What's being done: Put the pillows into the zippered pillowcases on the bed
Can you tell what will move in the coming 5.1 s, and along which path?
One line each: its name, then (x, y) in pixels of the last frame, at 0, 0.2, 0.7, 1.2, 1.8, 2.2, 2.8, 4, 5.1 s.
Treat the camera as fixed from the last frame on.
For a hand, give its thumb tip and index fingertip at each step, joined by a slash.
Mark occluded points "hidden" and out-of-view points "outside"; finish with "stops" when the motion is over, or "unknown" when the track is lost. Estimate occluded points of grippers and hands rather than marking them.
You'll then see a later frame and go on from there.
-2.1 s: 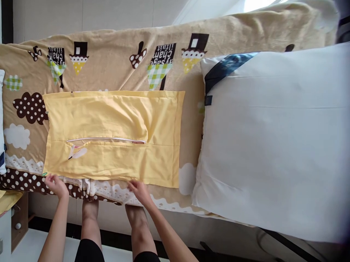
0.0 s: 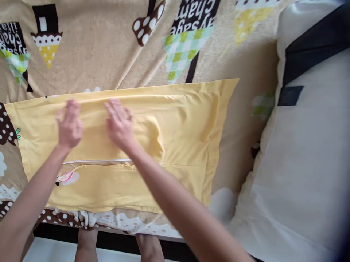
left hand: (79, 120)/(75, 102) (86, 120)/(83, 104) (91, 133)/(88, 113) (66, 152)/(64, 138) (74, 138)/(77, 123) (88, 168)/(90, 153) (62, 192)/(52, 181) (95, 167)/(106, 157) (56, 125)/(46, 112)
right hand: (113, 118)/(109, 104) (105, 118)/(102, 103) (123, 128)/(125, 110) (167, 146)/(172, 129) (131, 139)/(128, 132) (110, 201)/(101, 190) (124, 188)/(128, 173) (112, 150)/(103, 138) (155, 112)/(165, 93)

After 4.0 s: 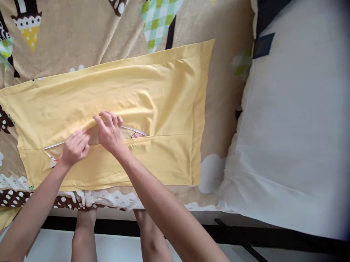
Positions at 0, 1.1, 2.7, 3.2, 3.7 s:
yellow zippered pillowcase: (109, 125) (102, 122) (80, 160) stops
white pillow with navy corner band: (295, 124) (295, 124) outside (273, 163) (194, 206)
left hand: (85, 144)/(94, 132) (46, 110)/(35, 98) (87, 199)/(79, 180) unknown
right hand: (100, 126)/(91, 116) (138, 84)/(145, 65) (312, 104)/outside unknown

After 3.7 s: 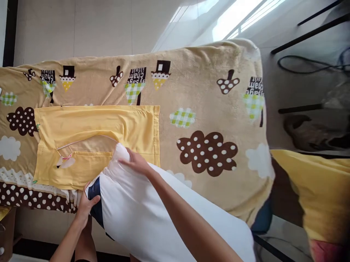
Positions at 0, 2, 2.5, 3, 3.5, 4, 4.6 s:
yellow zippered pillowcase: (96, 146) (87, 137) (88, 130) (89, 128) (82, 125) (82, 125) (87, 131)
white pillow with navy corner band: (164, 218) hidden (137, 172) (139, 173) (135, 170) (127, 170) (131, 175)
left hand: (99, 199)/(93, 181) (92, 173)/(92, 170) (72, 159)/(72, 161) (66, 174)/(65, 178) (55, 184)/(56, 184) (60, 175)/(59, 180) (62, 149)/(68, 155)

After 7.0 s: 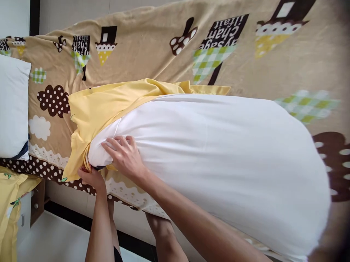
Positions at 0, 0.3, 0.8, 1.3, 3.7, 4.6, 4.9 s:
yellow zippered pillowcase: (112, 108) (110, 101) (108, 104) (100, 107) (102, 116) (105, 119) (108, 116)
white pillow with navy corner band: (213, 164) (205, 164) (174, 155) (182, 164) (165, 159) (169, 155) (174, 157)
left hand: (89, 166)/(86, 168) (74, 149)/(73, 154) (112, 152)/(113, 151) (116, 165)/(106, 157) (119, 173)/(121, 169) (146, 115)/(149, 116) (103, 130)/(110, 124)
right hand: (113, 149)/(104, 144) (108, 137)/(98, 131) (106, 151)/(96, 142) (102, 144)/(94, 138) (141, 115)/(149, 111) (144, 120)/(140, 125) (150, 134)/(151, 121)

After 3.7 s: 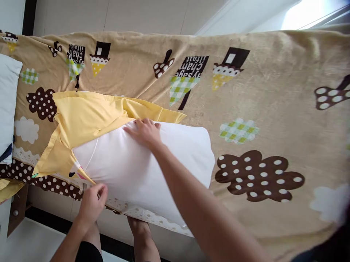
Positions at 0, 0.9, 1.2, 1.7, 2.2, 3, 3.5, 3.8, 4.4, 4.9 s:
yellow zippered pillowcase: (93, 124) (96, 128) (98, 124) (95, 125) (94, 126) (92, 126) (93, 124) (94, 125) (239, 121) (239, 121)
white pillow with navy corner band: (145, 167) (148, 163) (151, 167) (156, 162) (151, 165) (154, 162) (148, 166) (148, 165) (142, 162) (148, 180)
left hand: (105, 180)/(108, 176) (131, 128)/(134, 128) (93, 138)/(100, 132) (108, 141)/(108, 143) (93, 184)/(92, 182) (124, 197)/(130, 192) (112, 195)/(116, 195) (115, 186)/(114, 189) (183, 170)/(208, 139) (162, 135)/(158, 138)
right hand: (127, 127)/(135, 123) (129, 131)/(126, 135) (134, 145)/(136, 133) (99, 157)/(97, 147) (111, 189)/(102, 178) (107, 173)/(106, 177) (127, 185)/(116, 181) (222, 174)/(220, 169) (148, 205)/(142, 190) (174, 247)/(203, 239)

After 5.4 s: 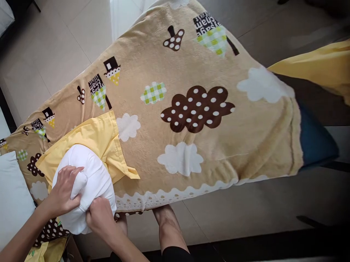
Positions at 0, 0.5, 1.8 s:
left hand: (77, 190)/(83, 170) (83, 210)/(84, 176) unknown
right hand: (90, 213)/(86, 214) (92, 203)/(91, 197) unknown

